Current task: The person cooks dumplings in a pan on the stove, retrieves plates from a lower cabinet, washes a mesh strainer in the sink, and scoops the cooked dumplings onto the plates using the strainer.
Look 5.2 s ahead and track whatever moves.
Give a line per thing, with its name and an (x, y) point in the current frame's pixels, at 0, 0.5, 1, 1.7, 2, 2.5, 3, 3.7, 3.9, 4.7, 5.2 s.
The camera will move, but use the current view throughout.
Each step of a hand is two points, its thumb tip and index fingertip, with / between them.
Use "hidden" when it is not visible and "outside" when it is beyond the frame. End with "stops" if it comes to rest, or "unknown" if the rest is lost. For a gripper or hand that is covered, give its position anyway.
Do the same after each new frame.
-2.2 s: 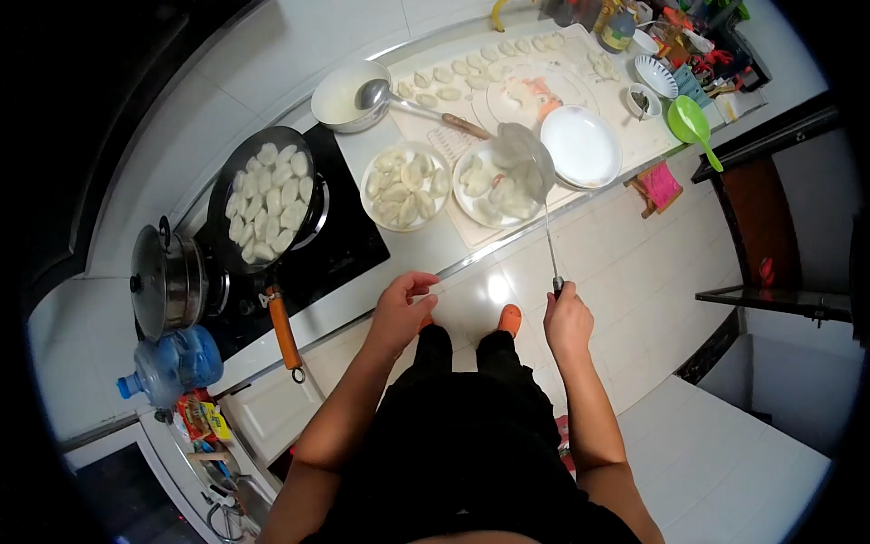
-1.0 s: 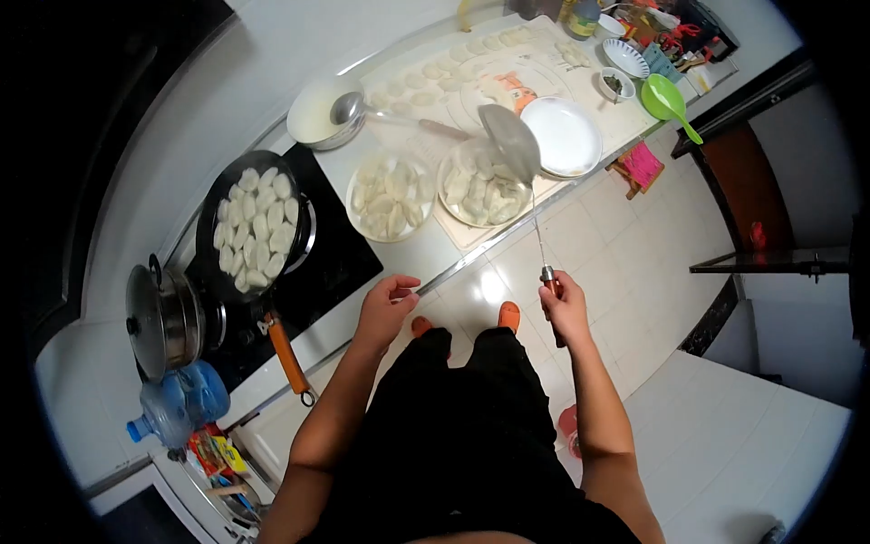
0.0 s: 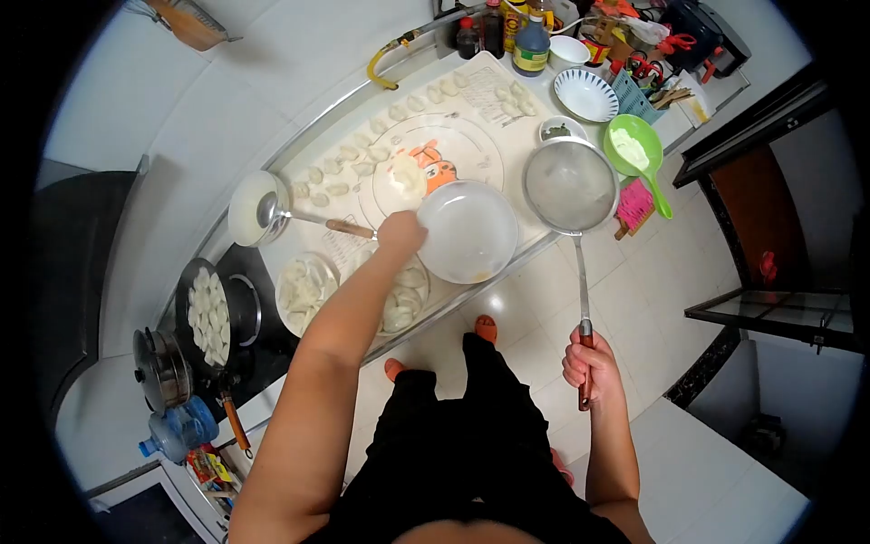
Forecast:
metal mesh strainer with long handle: (571, 185) (565, 158) (559, 173) (141, 323) (161, 324) (186, 318) (183, 348) (171, 351) stops
plain white plate: (466, 231) (458, 227) (435, 216) (209, 461) (217, 471) (206, 449) (199, 443) (188, 434) (186, 428) (188, 422) (186, 421)
left hand: (426, 231)/(410, 226) (423, 221)/(416, 218) (400, 236)/(397, 236) (223, 487)/(221, 474) (221, 492)/(222, 479) (211, 474)/(212, 459) unknown
right hand: (574, 345)/(577, 342) (579, 342)/(584, 339) (591, 347)/(589, 349) (218, 327)/(219, 313) (190, 302)/(188, 289) (219, 320)/(231, 318) (220, 350)/(230, 356) (218, 378)/(226, 381) stops

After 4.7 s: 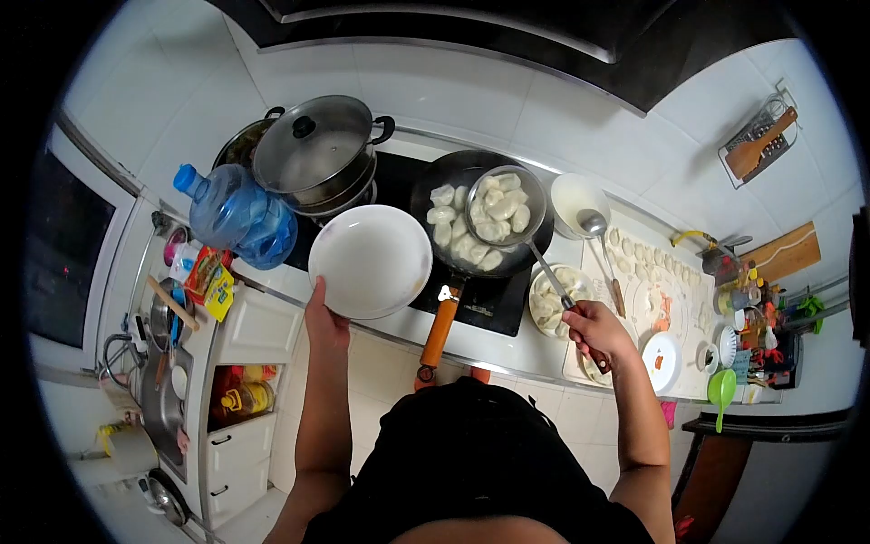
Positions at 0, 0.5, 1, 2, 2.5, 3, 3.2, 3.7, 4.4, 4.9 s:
metal mesh strainer with long handle: (506, 205) (507, 206) (494, 174) (470, 176) (450, 169) (526, 175) (533, 184) (541, 174) (522, 174) (561, 162)
plain white plate: (370, 261) (375, 258) (407, 236) (437, 215) (417, 227) (337, 279) (317, 289) (320, 277) (324, 266) (324, 262)
left hand: (319, 277)/(332, 269) (322, 274)/(336, 266) (360, 249)/(374, 242) (392, 228)/(409, 222) (362, 249)/(382, 234) (299, 308)/(318, 290) (286, 315)/(303, 300) (293, 301)/(310, 289) (296, 285)/(307, 283) (463, 382)/(461, 387)
right hand: (564, 314)/(569, 325) (567, 312)/(571, 322) (587, 313)/(592, 325) (554, 329)/(567, 320) (549, 327)/(561, 314) (576, 303)/(562, 313) (572, 306)/(564, 315) (571, 308)/(573, 317) (565, 295)/(577, 292) (579, 302)/(587, 300)

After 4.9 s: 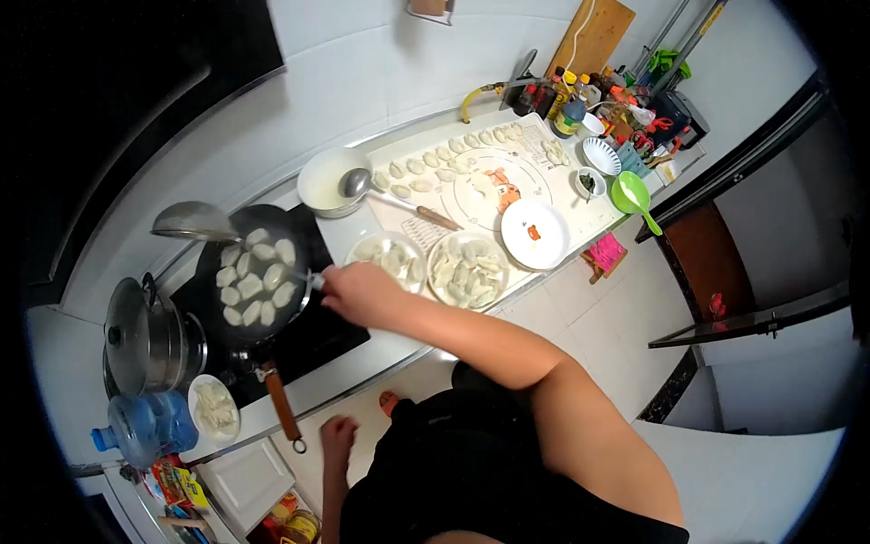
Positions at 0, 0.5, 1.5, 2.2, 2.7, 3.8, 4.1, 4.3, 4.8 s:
metal mesh strainer with long handle: (196, 223) (366, 122) (457, 41) (301, 115) (201, 245) (233, 306) (228, 289) (233, 275) (231, 258)
white plate with bear print: (534, 233) (534, 233) (580, 208) (520, 205) (329, 406) (210, 460) (211, 438) (216, 414) (199, 394)
left hand: (351, 418)/(353, 423) (513, 227)/(501, 223) (558, 216)/(561, 212) (487, 220)/(481, 216) (325, 462)/(304, 445) (227, 504)/(219, 494) (227, 483)/(222, 474) (229, 460)/(228, 446) (194, 432)/(203, 418)
right hand: (328, 299)/(338, 287) (444, 237)/(457, 245) (482, 195)/(492, 208) (415, 183)/(429, 186) (298, 179)/(299, 177) (328, 270)/(338, 279) (328, 273)/(339, 281) (338, 267)/(349, 274) (344, 280)/(356, 286)

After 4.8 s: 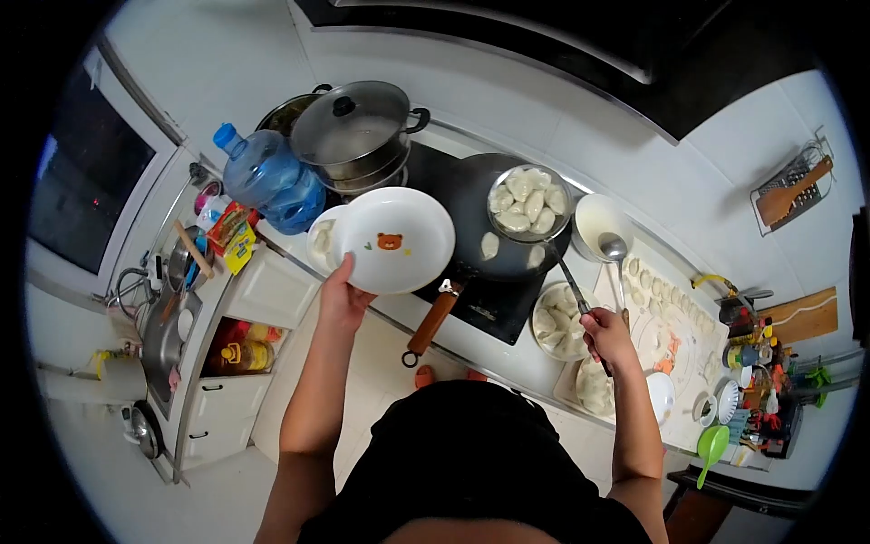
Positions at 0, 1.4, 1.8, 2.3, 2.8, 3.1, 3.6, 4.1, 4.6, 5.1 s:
metal mesh strainer with long handle: (530, 203) (528, 186) (493, 173) (489, 161) (461, 160) (444, 165) (541, 131) (512, 187) (503, 191) (533, 191)
white plate with bear print: (393, 241) (412, 228) (450, 210) (457, 208) (443, 209) (435, 209) (410, 220) (360, 252) (370, 257) (414, 245)
left hand: (347, 253)/(361, 251) (368, 233)/(386, 235) (410, 221)/(426, 222) (416, 226)/(432, 220) unknown
right hand: (584, 315)/(582, 326) (599, 316)/(598, 328) (578, 318)/(585, 321) (572, 319)/(582, 309) (559, 311)/(570, 296) (561, 305)/(571, 289) (589, 287)/(593, 283) (593, 263)/(600, 263) (575, 287)/(574, 295) (595, 311)/(590, 317)

